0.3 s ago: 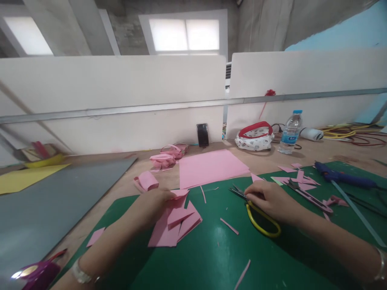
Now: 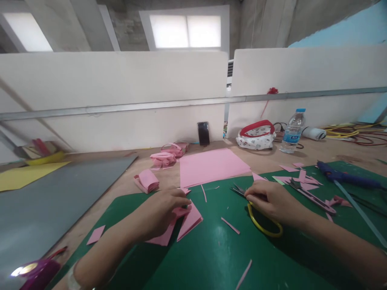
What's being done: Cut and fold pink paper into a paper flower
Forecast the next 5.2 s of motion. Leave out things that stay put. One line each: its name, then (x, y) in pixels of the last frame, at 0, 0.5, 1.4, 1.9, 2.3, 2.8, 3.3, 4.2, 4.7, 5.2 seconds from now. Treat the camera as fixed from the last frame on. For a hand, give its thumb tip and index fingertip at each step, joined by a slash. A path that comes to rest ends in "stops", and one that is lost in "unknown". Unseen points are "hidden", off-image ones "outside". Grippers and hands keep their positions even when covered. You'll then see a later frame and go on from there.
yellow and red handled scissors: (256, 209) (256, 209) (256, 209) (256, 209) (256, 209) (256, 209) (253, 206) (256, 194) (255, 209) (257, 215)
folded pink paper triangle: (181, 211) (187, 205) (230, 222) (229, 227) (229, 236) (229, 227) (203, 202) (201, 204) (203, 211) (223, 215)
left hand: (176, 210)/(194, 211) (195, 199)/(193, 207) (221, 231)/(233, 252) (228, 216)/(228, 218) (226, 209)/(224, 217) (252, 248)/(246, 253) (214, 207)/(215, 212) (221, 210)/(215, 214) (229, 218)/(226, 223) (225, 215)/(218, 216)
right hand: (249, 196)/(245, 202) (247, 200)/(242, 206) (240, 215)/(234, 201) (242, 224)/(230, 209) (238, 230)/(229, 217) (237, 225)/(231, 211) (268, 217)/(255, 213) (259, 210)/(244, 191) (242, 224)/(234, 203) (241, 230)/(235, 207)

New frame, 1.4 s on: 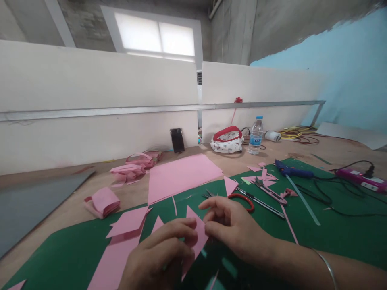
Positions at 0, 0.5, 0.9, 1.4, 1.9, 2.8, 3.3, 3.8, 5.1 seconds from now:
yellow and red handled scissors: (233, 200) (233, 200) (233, 200) (233, 200) (221, 211) (211, 203) (212, 218) (216, 223) (213, 228)
folded pink paper triangle: (195, 236) (194, 242) (195, 252) (195, 242) (169, 219) (165, 222) (166, 230) (188, 230) (190, 234)
left hand: (184, 250)/(194, 272) (192, 230)/(193, 232) (190, 223)/(189, 232) (213, 261)/(210, 268) (180, 222)/(180, 228) (185, 225)/(180, 231) (192, 232)/(190, 239) (189, 229)/(183, 232) (193, 226)/(189, 241)
right hand: (204, 226)/(199, 212) (206, 235)/(195, 221) (204, 243)/(195, 231) (202, 238)/(197, 224) (236, 220)/(225, 219) (218, 218)/(206, 200) (205, 236)/(200, 214) (205, 242)/(201, 218) (202, 243)/(199, 219)

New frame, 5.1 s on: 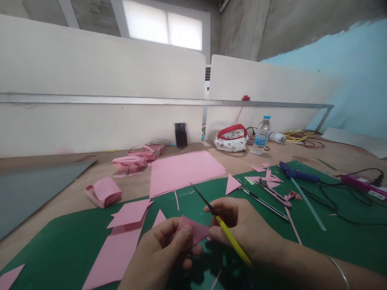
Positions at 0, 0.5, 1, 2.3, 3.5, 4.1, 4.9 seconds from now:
yellow and red handled scissors: (224, 226) (231, 229) (228, 235) (229, 235) (229, 236) (229, 236) (228, 239)
folded pink paper triangle: (195, 230) (183, 230) (170, 223) (165, 223) (166, 224) (167, 225) (170, 228)
left hand: (199, 222)/(194, 238) (200, 227)/(198, 238) (189, 221)/(188, 229) (186, 219)/(184, 221) (186, 222)/(185, 225) (187, 222)/(186, 225) (191, 226)/(191, 232)
right hand: (208, 241)/(205, 216) (219, 247)/(209, 226) (220, 263)/(231, 245) (215, 267)/(229, 248) (217, 267)/(232, 244) (217, 265)/(231, 243) (218, 266)/(225, 244)

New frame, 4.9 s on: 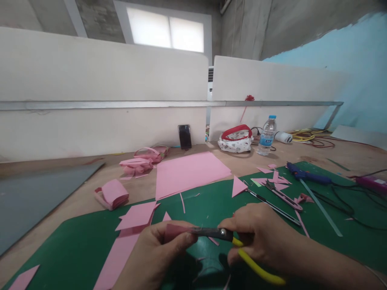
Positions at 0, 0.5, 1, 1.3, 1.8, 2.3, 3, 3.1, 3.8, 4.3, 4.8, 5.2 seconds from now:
yellow and red handled scissors: (237, 244) (235, 244) (236, 248) (236, 247) (234, 249) (234, 251) (234, 250) (235, 244) (232, 247) (233, 249) stops
folded pink paper triangle: (177, 232) (179, 233) (180, 235) (180, 235) (181, 237) (183, 238) (187, 240) (191, 233) (204, 244) (205, 246) (209, 251) (210, 251)
left hand: (198, 230)/(199, 236) (200, 234)/(196, 241) (203, 239)/(199, 246) (202, 238)/(199, 248) (203, 241)/(199, 251) unknown
right hand: (226, 272)/(233, 249) (224, 272)/(230, 248) (226, 272)/(229, 251) (226, 270)/(227, 250) (226, 261)/(229, 253) (226, 253)/(230, 256) (227, 254)/(229, 256) (226, 248)/(229, 250) (223, 252)/(222, 246) (220, 252)/(226, 252) (221, 253)/(224, 251) (219, 255)/(226, 254)

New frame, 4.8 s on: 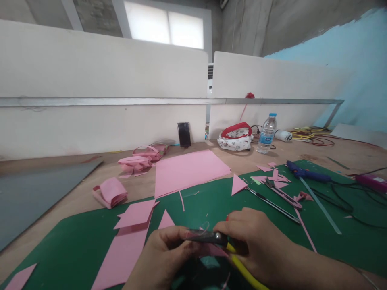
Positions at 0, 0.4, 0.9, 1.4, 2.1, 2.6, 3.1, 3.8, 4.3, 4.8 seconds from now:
yellow and red handled scissors: (231, 248) (231, 249) (230, 251) (229, 252) (238, 227) (235, 231) (238, 227) (258, 182) (259, 178) (252, 177)
folded pink paper triangle: (208, 250) (209, 250) (211, 255) (211, 256) (206, 229) (208, 244) (220, 246) (235, 191) (235, 187) (233, 186)
folded pink paper triangle: (166, 219) (166, 219) (166, 219) (166, 219) (166, 219) (166, 219) (166, 219) (238, 251) (271, 265) (283, 279)
left hand: (205, 240)/(203, 248) (206, 241)/(202, 248) (208, 249)/(206, 251) (210, 246)/(207, 252) (202, 227)/(197, 215) unknown
right hand: (220, 251)/(224, 250) (219, 253)/(225, 253) (221, 255)/(225, 255) (219, 262)/(226, 261) (220, 241)/(215, 219) (222, 245)/(219, 233) (223, 238)/(215, 222) (238, 184)/(236, 173) (240, 178)/(238, 169) (238, 180)/(236, 170)

